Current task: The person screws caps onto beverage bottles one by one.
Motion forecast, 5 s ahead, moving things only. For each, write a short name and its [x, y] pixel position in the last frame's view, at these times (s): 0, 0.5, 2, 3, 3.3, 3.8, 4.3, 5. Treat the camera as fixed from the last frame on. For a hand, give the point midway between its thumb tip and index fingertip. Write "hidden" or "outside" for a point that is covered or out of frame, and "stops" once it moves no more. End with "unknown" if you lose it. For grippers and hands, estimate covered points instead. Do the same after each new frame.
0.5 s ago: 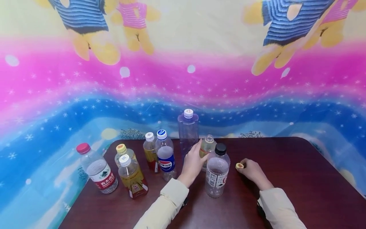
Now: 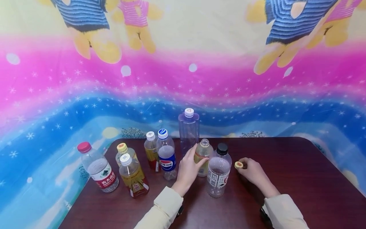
small clear bottle with yellow label: [203, 158] [194, 166] [207, 196] [211, 198] stops
yellow bottle cap: [238, 165] [240, 155] [210, 175] [213, 178] stops
left hand: [204, 151] [195, 159] [213, 190] [217, 190] stops
right hand: [241, 167] [241, 157] [211, 177] [213, 181] [214, 182] [214, 181] stops

